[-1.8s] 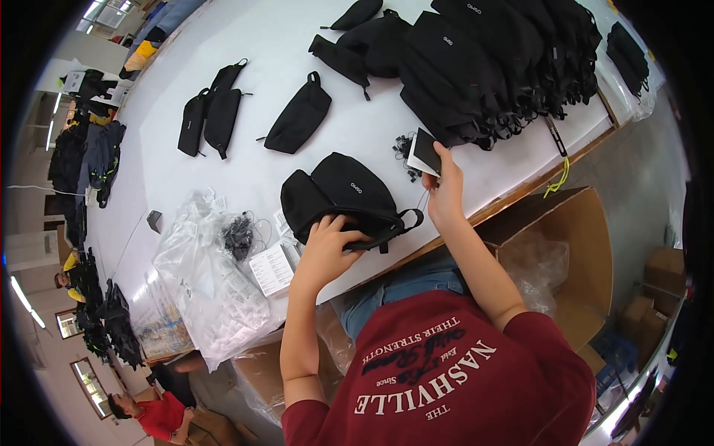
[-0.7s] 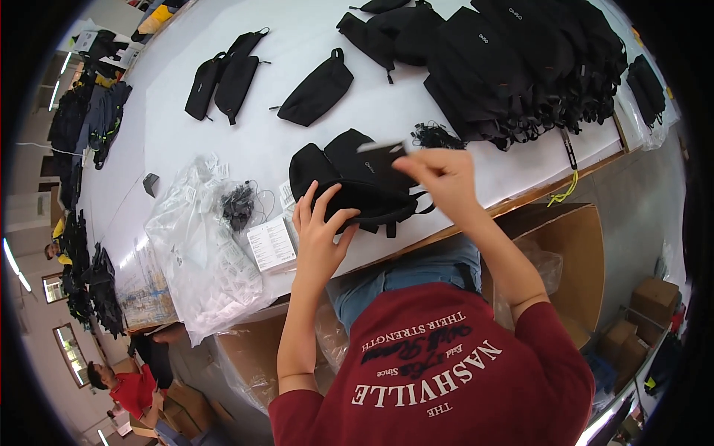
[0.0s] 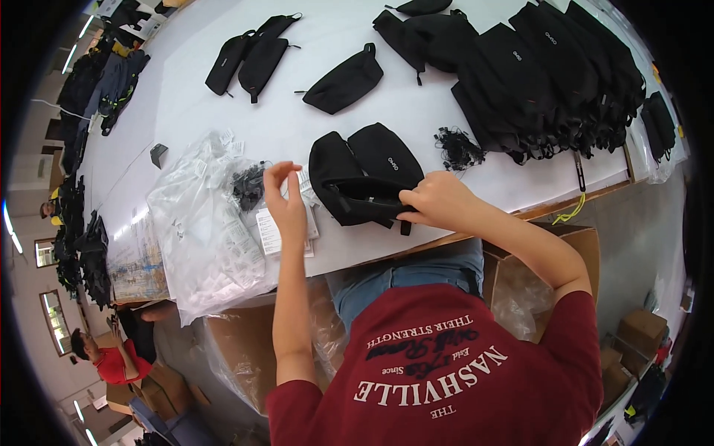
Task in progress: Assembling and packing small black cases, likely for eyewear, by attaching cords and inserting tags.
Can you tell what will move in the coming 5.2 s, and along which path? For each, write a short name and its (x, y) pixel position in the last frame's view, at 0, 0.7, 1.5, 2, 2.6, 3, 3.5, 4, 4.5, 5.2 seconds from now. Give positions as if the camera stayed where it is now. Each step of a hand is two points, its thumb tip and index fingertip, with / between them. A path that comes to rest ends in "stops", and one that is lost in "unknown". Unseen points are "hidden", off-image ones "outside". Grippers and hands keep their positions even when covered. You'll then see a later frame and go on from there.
black zippered pouch: (366, 201) (366, 197) (344, 173) (390, 187) (397, 200) (398, 203) (400, 204) (403, 213) (380, 202) (370, 201)
small white sachet: (296, 173) (353, 168) hidden hidden hidden hidden hidden hidden hidden hidden
left hand: (306, 179)/(301, 167) (339, 170)/(335, 163) (337, 177)/(346, 165) (380, 192)/(382, 174) (388, 204)/(392, 188) (388, 203)/(394, 195) (393, 202)/(395, 199) (386, 203)/(404, 212) (363, 189)/(372, 210) (348, 184)/(367, 188)
right hand: (404, 220)/(418, 205) (399, 211)/(417, 204) (415, 171)/(410, 168) (417, 177)/(413, 151) (420, 156)/(423, 146) (422, 150)/(429, 145) (430, 154)/(437, 147) (427, 159)/(433, 157) (400, 263)/(402, 255) (403, 275)/(403, 264)

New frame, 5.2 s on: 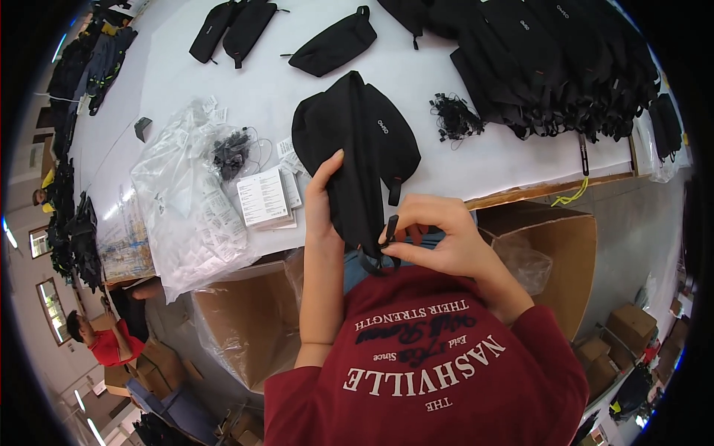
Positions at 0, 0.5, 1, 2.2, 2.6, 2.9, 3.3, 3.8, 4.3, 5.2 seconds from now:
black zippered pouch: (355, 167) (382, 182) (362, 174) (354, 168) (362, 166) (351, 162) (337, 161) (340, 163) (388, 187) hidden
left hand: (332, 148)/(354, 153) (367, 171)/(382, 166) (346, 159)/(371, 163) (329, 153)/(349, 155) (352, 159)/(358, 153) (334, 152)/(337, 146) (325, 156)/(328, 147) (331, 160)/(334, 150) (335, 199)/(308, 155) (245, 196)/(221, 187)
right hand: (390, 250)/(390, 239) (412, 159)/(421, 151) (386, 231)/(391, 219) (388, 245)/(389, 233) (413, 178)/(411, 132) (396, 312)/(390, 285) (387, 289)/(390, 268) (388, 272)/(384, 253) (435, 201)/(428, 163) unknown

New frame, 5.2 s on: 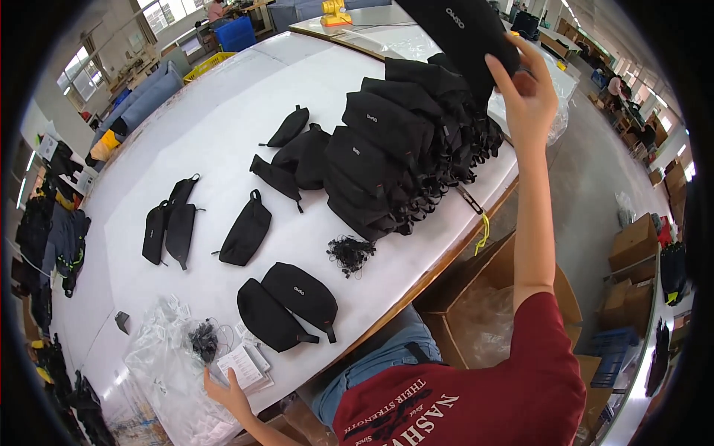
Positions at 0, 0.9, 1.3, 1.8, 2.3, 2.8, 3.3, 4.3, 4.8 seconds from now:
black zippered pouch: (463, 31) (389, 122) stops
black and white paper tag: (239, 367) (240, 366) (239, 367) (236, 367) (264, 377) (275, 371) (277, 367) (334, 351) (324, 345)
thin black tag cord: hidden hidden hidden hidden (371, 265) (378, 254) (403, 256) (346, 324) (332, 334)
left hand: (227, 370)/(205, 367) (239, 372)/(221, 372) (238, 372)/(221, 372) (236, 373)/(215, 376) (261, 379)/(247, 368) (267, 370)/(258, 361) (294, 367)/(284, 354) (331, 344)/(334, 342) (331, 347)/(321, 340)
right hand: (488, 64)/(504, 43) (411, 159)/(406, 141) (414, 165)/(414, 154) (377, 253)/(377, 248) (367, 269)/(374, 268) (386, 257)/(386, 258) (416, 256)/(420, 248) (347, 327)/(346, 310) (340, 338)/(325, 315)

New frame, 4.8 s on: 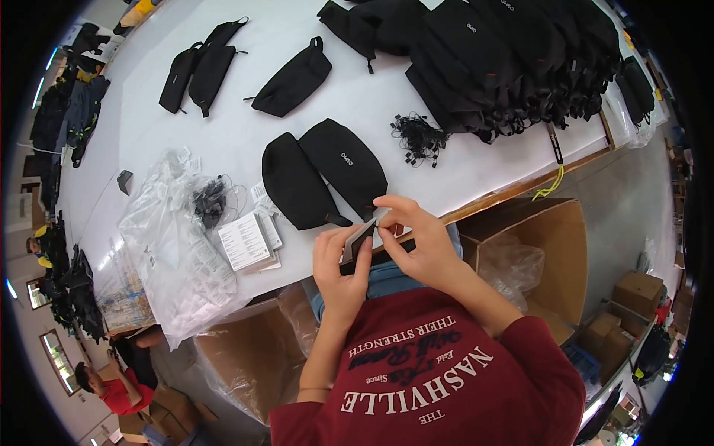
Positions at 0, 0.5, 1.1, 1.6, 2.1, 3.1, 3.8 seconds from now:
black zippered pouch: (345, 164) (345, 164) (345, 164) (345, 164) (345, 164) (357, 183) (355, 183)
black and white paper tag: (360, 236) (366, 245) (375, 271) (375, 244) (391, 233) (391, 242) (382, 232)
thin black tag cord: (377, 226) (381, 226) (386, 233) (381, 228) (387, 216) (376, 237) (381, 240)
left hand: (368, 241)/(358, 230) (372, 247)/(369, 234) (368, 254)/(373, 249) (369, 232)/(368, 232) (378, 232)/(369, 231) (341, 237)/(343, 236) (376, 246)/(374, 240)
right hand: (384, 234)/(378, 200) (387, 231)/(384, 213) (386, 254)/(388, 248) (386, 247)/(387, 250) (404, 226)/(406, 226) (407, 229)/(413, 221) (390, 236)/(394, 232)

